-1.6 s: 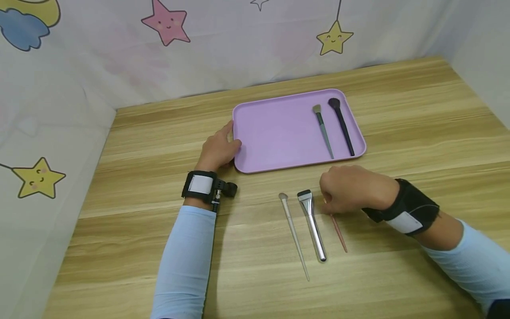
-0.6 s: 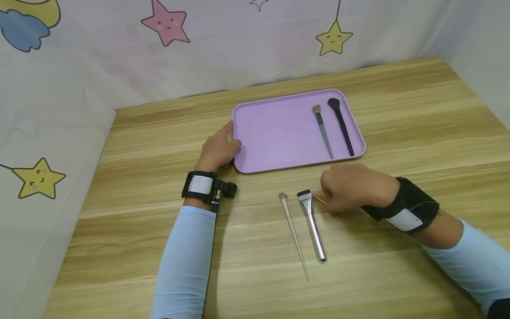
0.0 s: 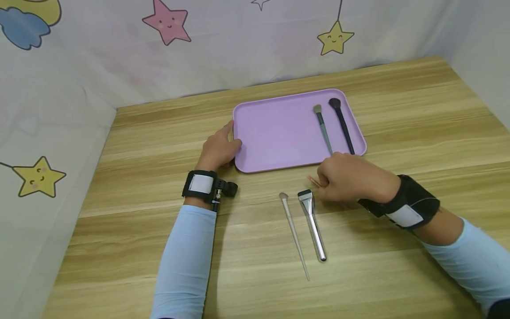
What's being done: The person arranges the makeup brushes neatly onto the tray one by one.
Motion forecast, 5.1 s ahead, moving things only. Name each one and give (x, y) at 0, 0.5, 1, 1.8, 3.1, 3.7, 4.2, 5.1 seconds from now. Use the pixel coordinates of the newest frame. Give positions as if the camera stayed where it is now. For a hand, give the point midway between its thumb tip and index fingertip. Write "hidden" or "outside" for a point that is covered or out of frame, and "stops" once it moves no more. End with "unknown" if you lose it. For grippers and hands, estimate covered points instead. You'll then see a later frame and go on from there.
thin pink makeup brush: (316, 183) (311, 173) (310, 163) (309, 155) (307, 149) (307, 153) (306, 150) (305, 146)
right hand: (323, 190) (312, 181) (310, 170) (309, 160) (306, 156) (305, 158) (304, 156) (303, 150)

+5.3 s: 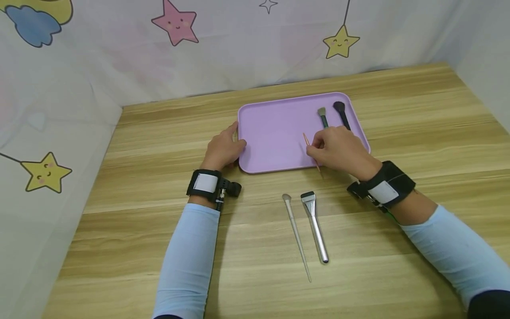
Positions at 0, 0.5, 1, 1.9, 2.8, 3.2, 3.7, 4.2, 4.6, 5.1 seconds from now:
thin pink makeup brush: (310, 148) (304, 140) (305, 141) (309, 148) stops
right hand: (307, 151) (302, 147) (305, 149) (313, 158) (310, 154) (309, 154) (310, 157) (310, 161) stops

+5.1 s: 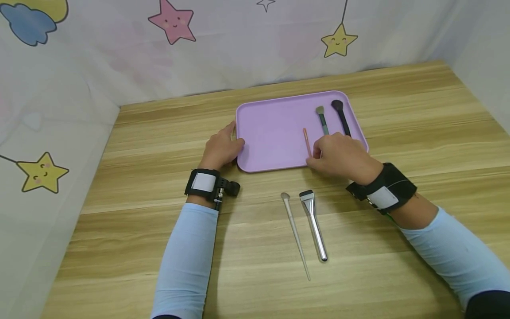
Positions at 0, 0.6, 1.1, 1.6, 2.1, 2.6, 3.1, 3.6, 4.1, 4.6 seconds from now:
right hand: (307, 163) (307, 164) (307, 164) (308, 164) (308, 166) (308, 167) (308, 169) (308, 170) (310, 174) (312, 178)

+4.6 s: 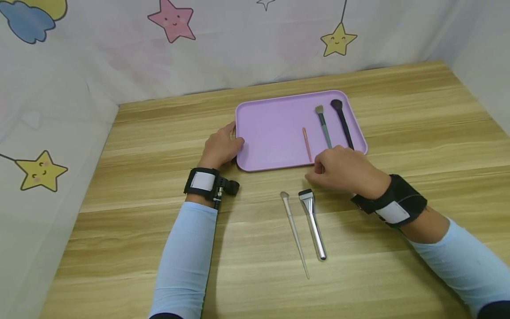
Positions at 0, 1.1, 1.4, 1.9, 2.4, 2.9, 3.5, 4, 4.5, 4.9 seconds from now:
silver flat makeup brush: (313, 224) (313, 224) (313, 224) (313, 224) (313, 224) (316, 219) (312, 199) (307, 191) (302, 184) (300, 183)
right hand: (311, 177) (309, 187) (309, 189) (310, 198) (310, 212) (312, 212) (310, 201) (304, 195) (299, 188) (296, 187)

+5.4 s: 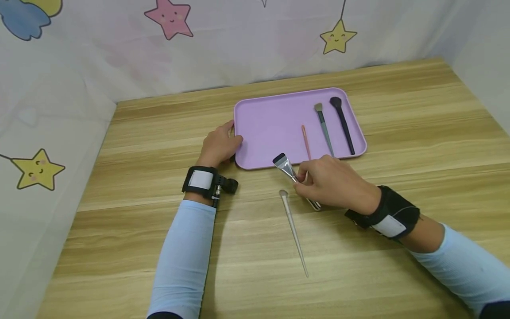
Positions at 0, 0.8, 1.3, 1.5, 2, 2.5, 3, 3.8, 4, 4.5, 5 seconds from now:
silver flat makeup brush: (298, 182) (296, 174) (293, 168) (293, 167) (293, 166) (295, 164) (294, 159) (290, 156) (290, 153) (286, 147) (285, 145)
right hand: (293, 185) (291, 177) (289, 170) (288, 169) (288, 168) (289, 164) (287, 160) (283, 155) (282, 153) (280, 148) (279, 145)

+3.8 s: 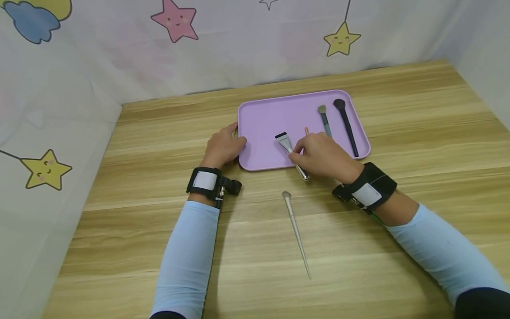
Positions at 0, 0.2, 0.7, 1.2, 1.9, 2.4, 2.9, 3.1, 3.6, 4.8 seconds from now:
silver flat makeup brush: (294, 157) (294, 154) (290, 149) (288, 146) (285, 137) stops
right hand: (287, 157) (286, 155) (284, 149) (282, 146) (279, 140) (282, 142) (281, 147) (284, 150) (281, 149) (284, 175)

